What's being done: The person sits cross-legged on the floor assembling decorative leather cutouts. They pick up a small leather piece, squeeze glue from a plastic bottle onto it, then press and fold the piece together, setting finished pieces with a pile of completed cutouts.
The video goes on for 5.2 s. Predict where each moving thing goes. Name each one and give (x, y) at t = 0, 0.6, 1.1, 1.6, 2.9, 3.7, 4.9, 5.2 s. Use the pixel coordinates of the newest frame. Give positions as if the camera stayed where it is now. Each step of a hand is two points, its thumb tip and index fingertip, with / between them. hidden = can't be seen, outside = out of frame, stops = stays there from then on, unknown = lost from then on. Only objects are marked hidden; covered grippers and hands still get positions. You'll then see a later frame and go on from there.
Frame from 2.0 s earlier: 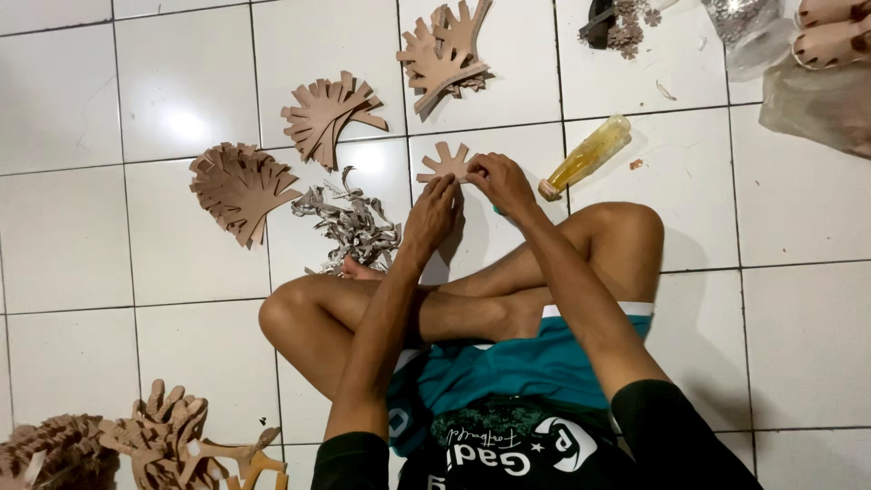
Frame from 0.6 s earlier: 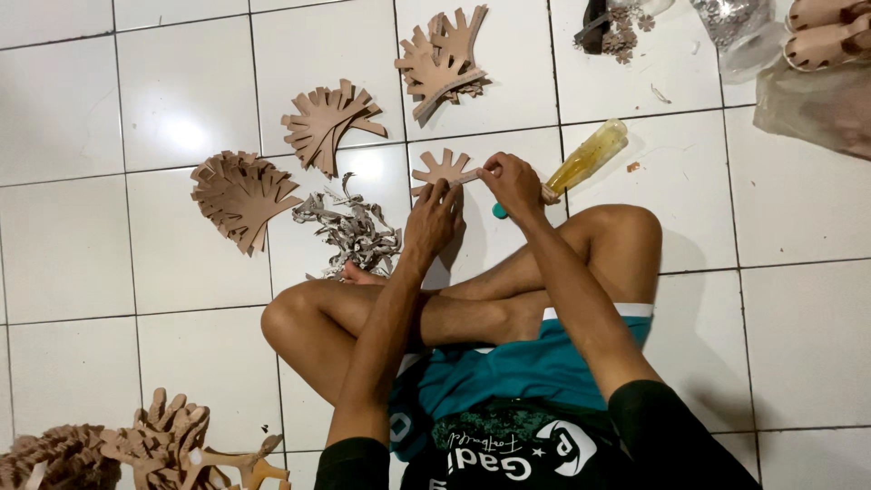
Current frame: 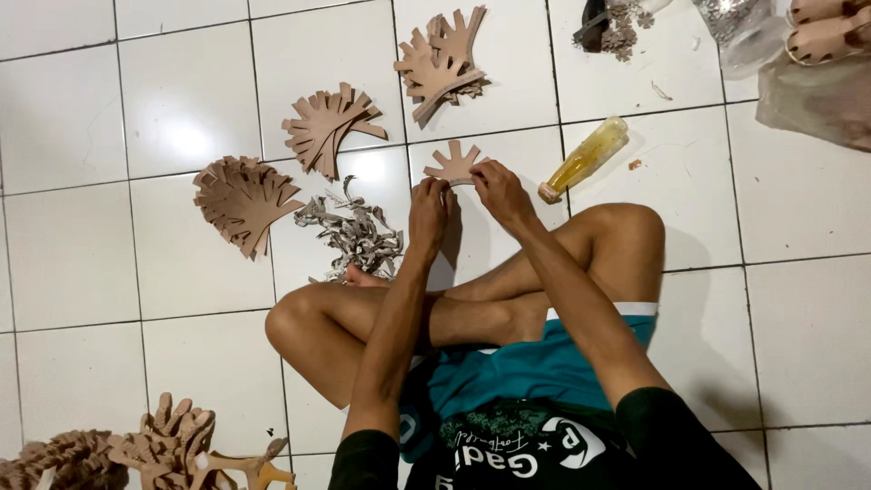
tan fan-shaped leather cutout: (456, 166) (453, 165) (459, 162) (462, 160) (460, 170) (457, 169) (465, 195) (472, 191)
thin gray strip: (460, 181) (453, 183) (446, 184) (444, 187) (463, 184) (478, 184) (464, 212) (472, 209)
left hand: (452, 188)/(447, 179) (451, 181)/(444, 183) (434, 181)/(427, 178) (436, 192)/(431, 185) (443, 194)/(432, 174) (474, 209)/(463, 176) (473, 218)/(480, 222) (465, 216)/(472, 216)
right hand: (471, 177)/(473, 169) (459, 180)/(465, 172) (456, 178)/(463, 175) (449, 183)/(455, 173) (489, 166)/(492, 160) (487, 181)/(491, 174) (487, 221)/(483, 217) (494, 220)/(492, 217)

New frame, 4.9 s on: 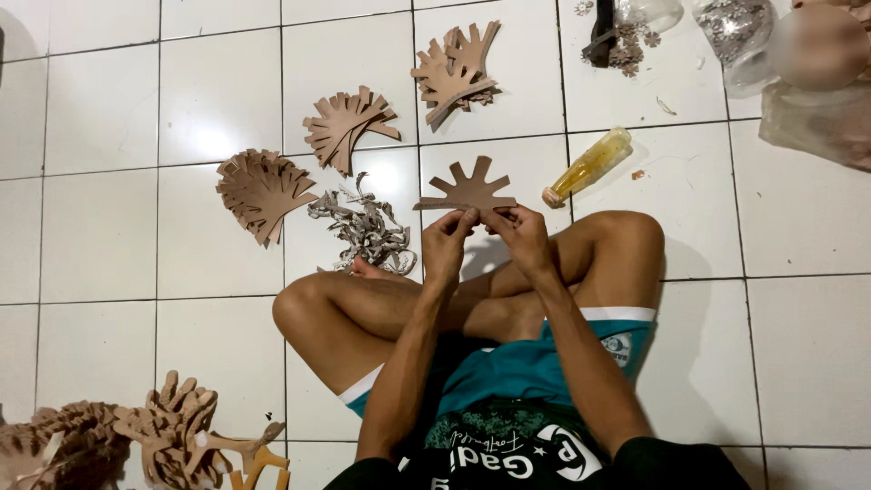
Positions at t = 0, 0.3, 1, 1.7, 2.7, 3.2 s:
tan fan-shaped leather cutout: (468, 191) (474, 188) (483, 190) (456, 72) stops
thin gray strip: (465, 206) (473, 202) (485, 203) hidden hidden hidden
thin gray strip: hidden hidden hidden hidden (373, 166) (429, 199)
left hand: (474, 210)/(480, 216) (465, 207)/(473, 209) (449, 224)/(456, 221) (440, 237)/(440, 228) (373, 180)/(370, 179) (431, 203)/(430, 199)
right hand: (487, 215)/(484, 212) (493, 214)/(492, 212) (514, 205)/(509, 206) (547, 136)/(547, 131) (544, 175)/(549, 171) (493, 195)/(495, 192)

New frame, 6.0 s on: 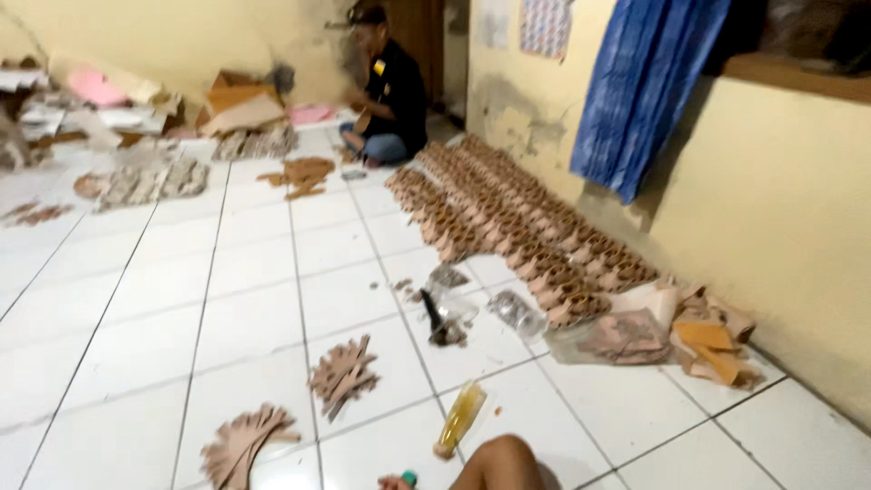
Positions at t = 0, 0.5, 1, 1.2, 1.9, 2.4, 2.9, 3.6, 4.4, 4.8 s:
plastic bottle of yellow glue: (460, 418) (460, 418) (460, 418) (460, 418) (460, 418) (455, 426) (432, 440) (415, 453) (437, 422) (417, 454)
thin gray strip: hidden (319, 482) (339, 475) (356, 484) outside outside outside outside outside outside
left hand: (357, 451)/(383, 465) (329, 481)/(330, 477) (341, 482)/(339, 467) (353, 488)/(355, 477) outside outside outside outside/(357, 487) outside outside
right hand: (373, 470)/(364, 471) outside (397, 461)/(402, 487) (382, 462)/(381, 480) (369, 489)/(367, 481) (432, 420)/(453, 421) (410, 436)/(410, 432) (377, 467)/(385, 446) (395, 428)/(410, 414) (383, 462)/(389, 445)

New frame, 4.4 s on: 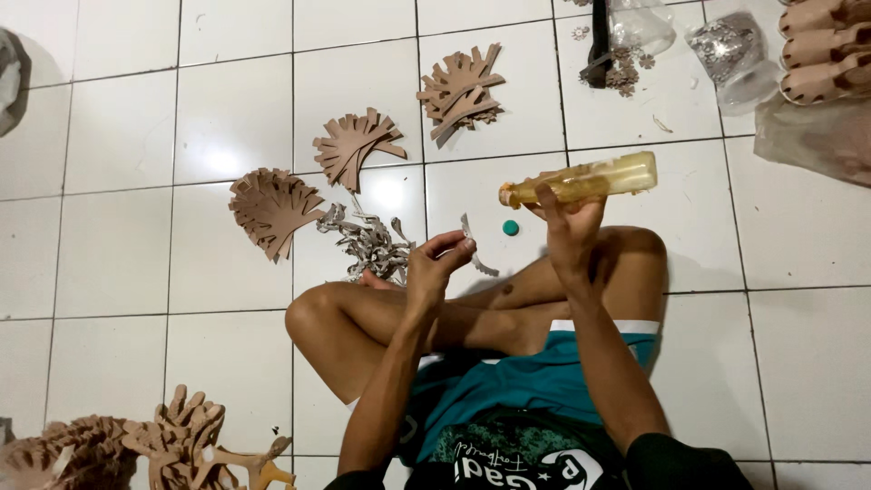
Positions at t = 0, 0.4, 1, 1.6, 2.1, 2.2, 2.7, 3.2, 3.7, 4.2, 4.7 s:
plastic bottle of yellow glue: (581, 182) (545, 211) (542, 210) (554, 182) (551, 202) (547, 198) (544, 192) (551, 198) (542, 202) (537, 197) (539, 192)
thin gray strip: (472, 250) (475, 238) (466, 230) (472, 237) (447, 216) (452, 219) (462, 224) (450, 215) (451, 219) (451, 213) (449, 210)
left hand: (469, 246)/(468, 234) (467, 240)/(468, 230) (461, 234)/(462, 226) (461, 239)/(463, 230) (442, 226)/(442, 215) (447, 228)/(446, 217) (457, 233)/(456, 222) (443, 223)/(444, 214) (435, 222)/(445, 219) (449, 226)/(457, 221) (443, 223)/(451, 220)
right hand: (538, 189)/(559, 173) (514, 223)/(524, 203) (504, 221)/(528, 200) (514, 196)/(541, 177) (509, 215)/(535, 198) (507, 215)/(534, 195) (504, 206)/(533, 184) (515, 210)/(550, 179) (506, 215)/(534, 192) (498, 214)/(533, 185) (498, 209)/(525, 188)

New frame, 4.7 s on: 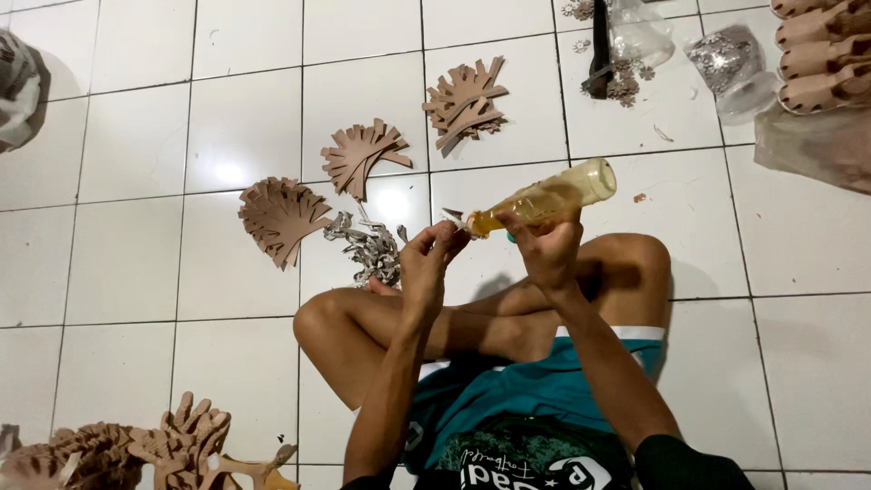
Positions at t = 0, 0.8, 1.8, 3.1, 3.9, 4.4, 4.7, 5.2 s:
plastic bottle of yellow glue: (544, 199) (549, 196) (555, 204) (582, 186) (610, 179) stops
thin gray strip: (456, 218) (460, 221) (454, 228) (437, 217) (450, 209) (488, 208) (486, 209) (516, 192)
tan fan-shaped leather cutout: hidden hidden hidden hidden hidden (266, 211) (265, 219) (406, 190)
left hand: (450, 230)/(458, 227) (457, 229)/(462, 225) (442, 229)/(450, 226) (429, 222)/(434, 218) (458, 223)/(461, 215) (274, 224)/(265, 221) (261, 246)/(260, 247) (391, 214)/(387, 212)
right hand: (504, 216)/(530, 195) (507, 213)/(540, 191) (513, 217)/(549, 192) (555, 180)/(586, 184) (471, 215)/(473, 207) (505, 214)/(517, 212) (504, 213)/(514, 213) (530, 197)/(541, 197)

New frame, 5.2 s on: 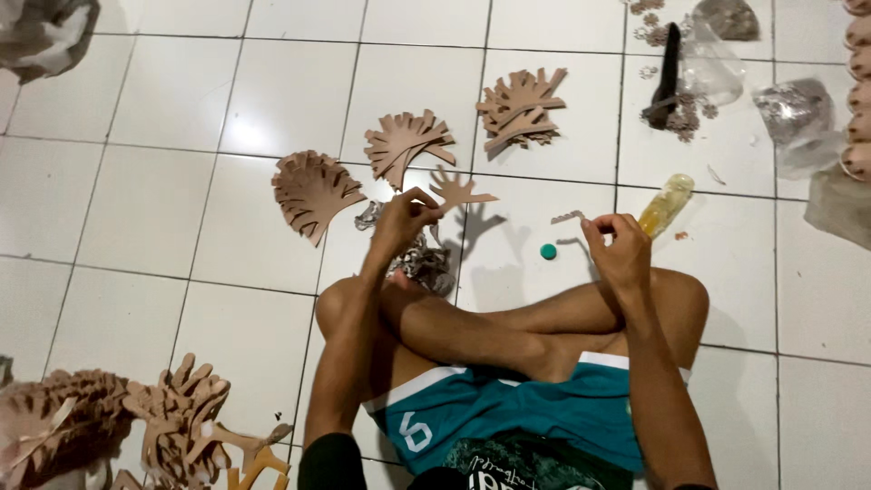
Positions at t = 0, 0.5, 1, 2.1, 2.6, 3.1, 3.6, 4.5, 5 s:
thin gray strip: (569, 215) (551, 219) (526, 211) (510, 237) (509, 235) (509, 237) (513, 235) (532, 234) (534, 239)
tan fan-shaped leather cutout: (457, 193) (509, 223) (525, 229) (509, 222) (509, 222) (510, 223) (514, 220) (518, 222) (521, 223)
left hand: (435, 214)/(431, 211) (474, 237)/(474, 232) (512, 216)/(510, 208) (497, 235)/(487, 243) (496, 235)/(485, 240) (496, 237)/(486, 240) (503, 233)/(502, 227) (514, 232)/(509, 227) (516, 232)/(510, 228)
right hand: (584, 223)/(594, 225) (567, 226)/(575, 224) (540, 219)/(545, 215) (526, 233)/(531, 236) (523, 233)/(530, 234) (524, 235)/(531, 237) (521, 233)/(530, 236) (545, 235)/(552, 231) (566, 226)/(574, 220)

